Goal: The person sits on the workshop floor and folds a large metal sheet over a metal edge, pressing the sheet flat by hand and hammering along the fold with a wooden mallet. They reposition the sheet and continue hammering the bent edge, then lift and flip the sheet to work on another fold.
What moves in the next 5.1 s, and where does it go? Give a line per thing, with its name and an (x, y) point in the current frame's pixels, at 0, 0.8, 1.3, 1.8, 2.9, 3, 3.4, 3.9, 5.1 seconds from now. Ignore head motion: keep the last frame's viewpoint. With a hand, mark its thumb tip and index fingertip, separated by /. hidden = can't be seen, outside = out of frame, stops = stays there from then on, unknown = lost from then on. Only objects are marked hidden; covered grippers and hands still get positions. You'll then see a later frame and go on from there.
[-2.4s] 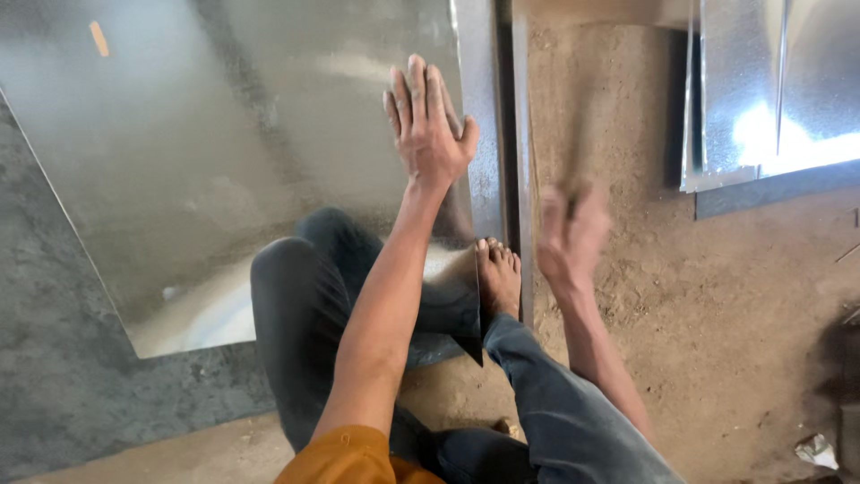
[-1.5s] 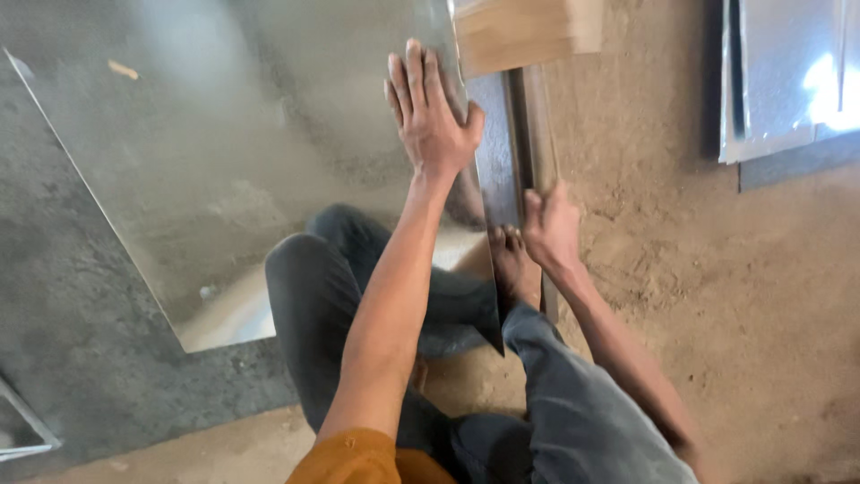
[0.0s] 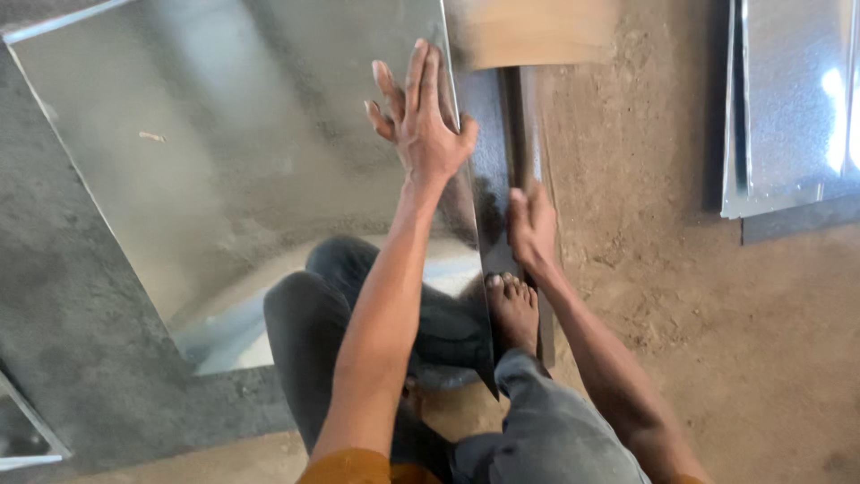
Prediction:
wooden mallet: (532, 65) (776, 279) (685, 370) (690, 352) (735, 305) (730, 415) (686, 367) (663, 217) outside
plain shiny metal sheet: (262, 155) (271, 162) (283, 184) (282, 201) (292, 215) (295, 217) (302, 214) (295, 204) (298, 221)
left hand: (465, 119)/(432, 53) (476, 130)/(436, 74) (418, 232)/(393, 185) (466, 195)/(451, 164) (450, 191)/(440, 162) (445, 165)/(430, 134) (444, 146)/(434, 127) (450, 142)/(437, 113) (457, 184)/(455, 156)
right hand: (546, 176)/(537, 195) (695, 422)/(698, 427) (622, 386)/(625, 389) (597, 295)/(595, 286) (640, 355)/(616, 360) (715, 398)/(665, 379) (628, 360)/(594, 363) (577, 292)/(563, 304) (696, 476)/(681, 457)

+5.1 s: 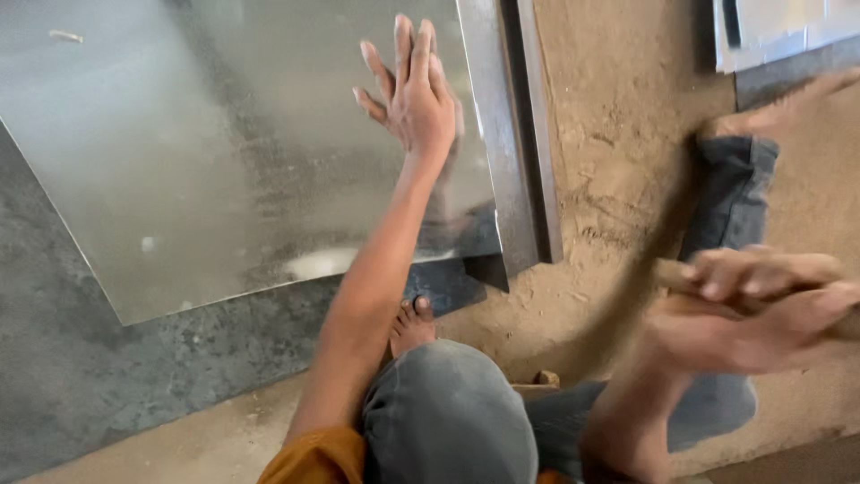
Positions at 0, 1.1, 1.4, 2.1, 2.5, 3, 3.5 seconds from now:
wooden mallet: (813, 302) (721, 225) (728, 233) (629, 196) (631, 214) (620, 205) (585, 204)
plain shiny metal sheet: (249, 114) (257, 135) (261, 151) (267, 162) (271, 161) (260, 149) (232, 81)
left hand: (432, 60)/(426, 27) (423, 82)/(413, 50) (424, 86)/(413, 57) (423, 79)/(411, 51) (425, 82)/(415, 57) (443, 140)/(436, 102) (430, 244)/(456, 220)
right hand: (762, 280)/(736, 272) (614, 238)/(597, 248) (650, 247)/(617, 264) (577, 282)/(575, 293) (566, 311)/(568, 318) (593, 299)/(594, 307) (501, 37)/(511, 48)

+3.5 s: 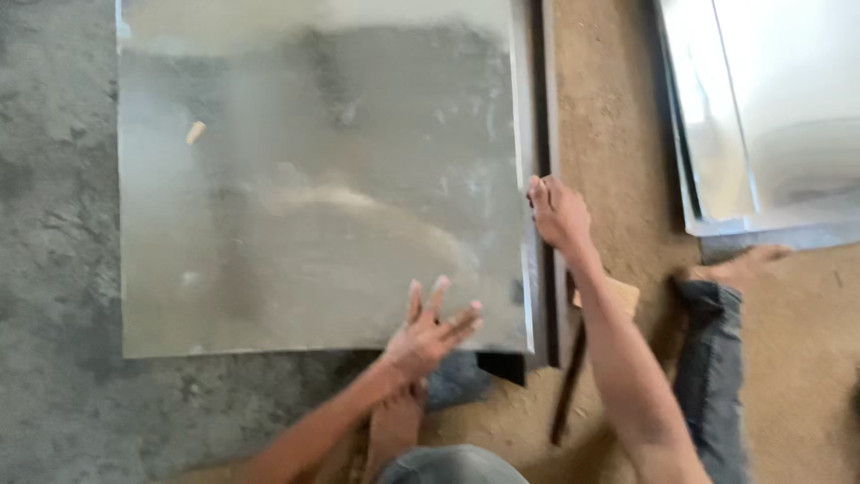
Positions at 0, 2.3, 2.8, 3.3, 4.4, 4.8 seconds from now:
plain shiny metal sheet: (322, 168) hidden outside outside stops
left hand: (448, 336)/(478, 317) outside outside outside (204, 217)/(201, 201) (305, 265)/(310, 251)
right hand: (536, 183)/(539, 192) outside outside (418, 190)/(425, 186) (504, 309)/(502, 303) (718, 228)/(712, 222)

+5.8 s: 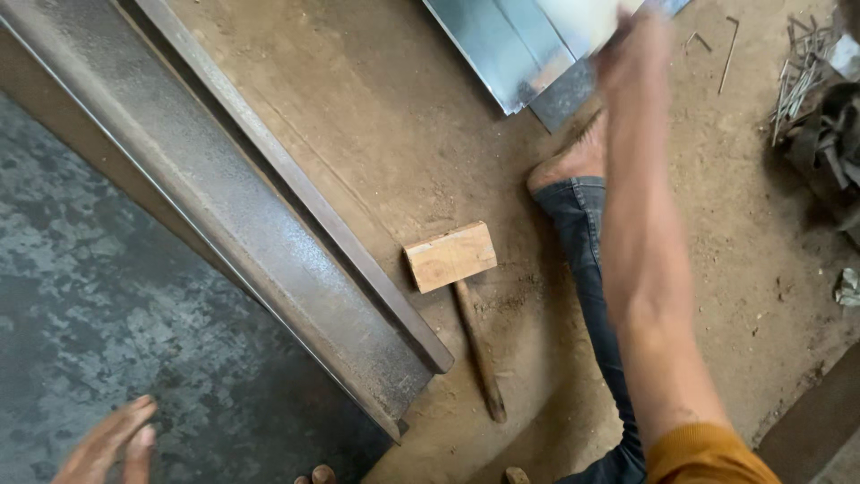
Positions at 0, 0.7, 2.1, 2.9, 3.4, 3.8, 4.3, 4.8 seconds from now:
shiny metal sheet with seam: (585, 20) outside (105, 309) (86, 283) (72, 297) (70, 301) (9, 321) (6, 337)
left hand: (145, 424)/(147, 413) (191, 274)/(199, 255) outside/(166, 473) outside outside outside outside (93, 454)/(11, 469)
right hand: outside outside (401, 300)/(407, 301) (393, 341)/(408, 294) (420, 369)/(421, 293) (412, 321)/(417, 306) (357, 317)/(368, 315) (427, 301)/(431, 291)

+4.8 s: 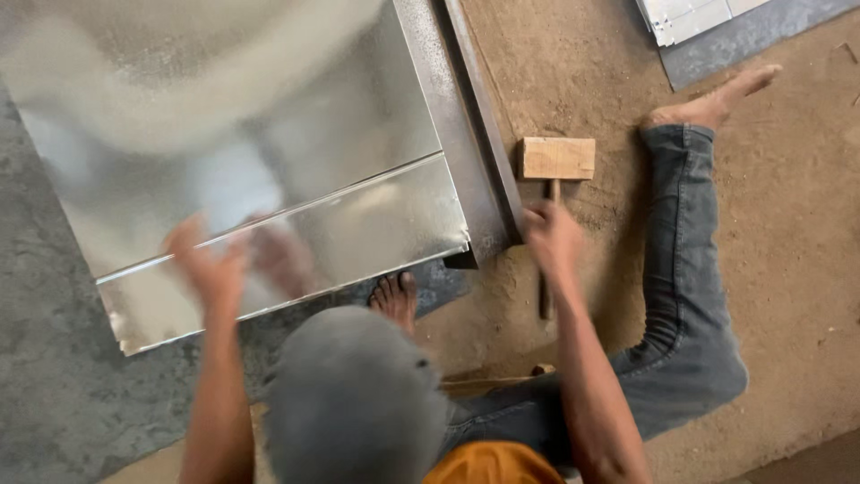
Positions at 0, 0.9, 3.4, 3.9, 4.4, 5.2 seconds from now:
wooden mallet: (556, 180) (526, 194) (552, 112) (600, 82) (680, 147) (761, 280)
shiny metal sheet with seam: (228, 121) (258, 163) (246, 150) (238, 147) (234, 151) (252, 167)
left hand: (243, 232)/(196, 216) (427, 210)/(443, 157) (417, 108)/(424, 71) (414, 109)/(422, 71) (413, 112)/(421, 71) (450, 204)/(407, 125)
right hand: (524, 213)/(528, 209) (494, 311)/(490, 324) (537, 227)/(541, 230) (560, 212)/(553, 225) (574, 211)/(546, 234) (779, 329)/(731, 269)

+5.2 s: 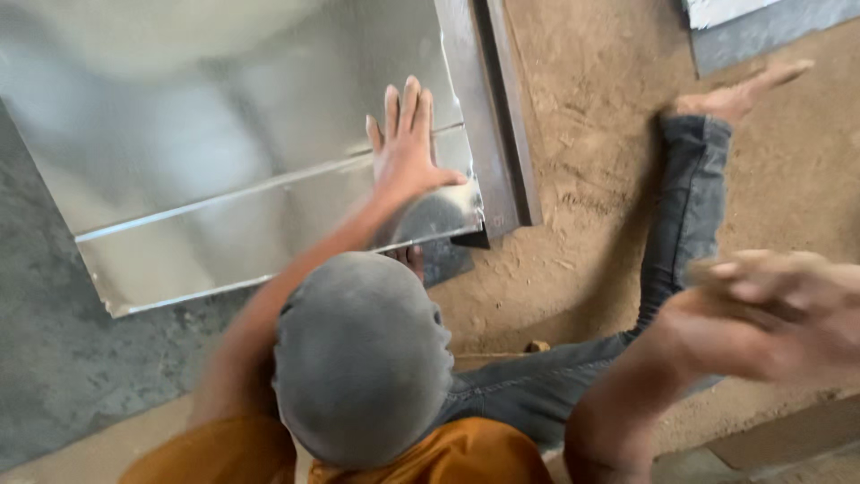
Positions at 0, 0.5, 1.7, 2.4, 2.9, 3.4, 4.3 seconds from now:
wooden mallet: (806, 293) (758, 315) (599, 126) (815, 474) (583, 116) (761, 195) (604, 103)
shiny metal sheet with seam: (242, 114) (247, 126) (255, 60) (256, 128) (251, 137) (254, 105) (263, 109)
left hand: (458, 174)/(419, 82) (464, 193)/(421, 107) (465, 172)/(416, 89) (479, 179)/(436, 94) (477, 187)/(435, 104) (465, 194)/(439, 89) (456, 202)/(432, 98)
right hand: (806, 340)/(764, 275) (658, 283)/(649, 276) (551, 242)/(553, 249) (692, 314)/(723, 288) (554, 249)/(557, 255) (667, 205)/(621, 217) (556, 218)/(547, 241)

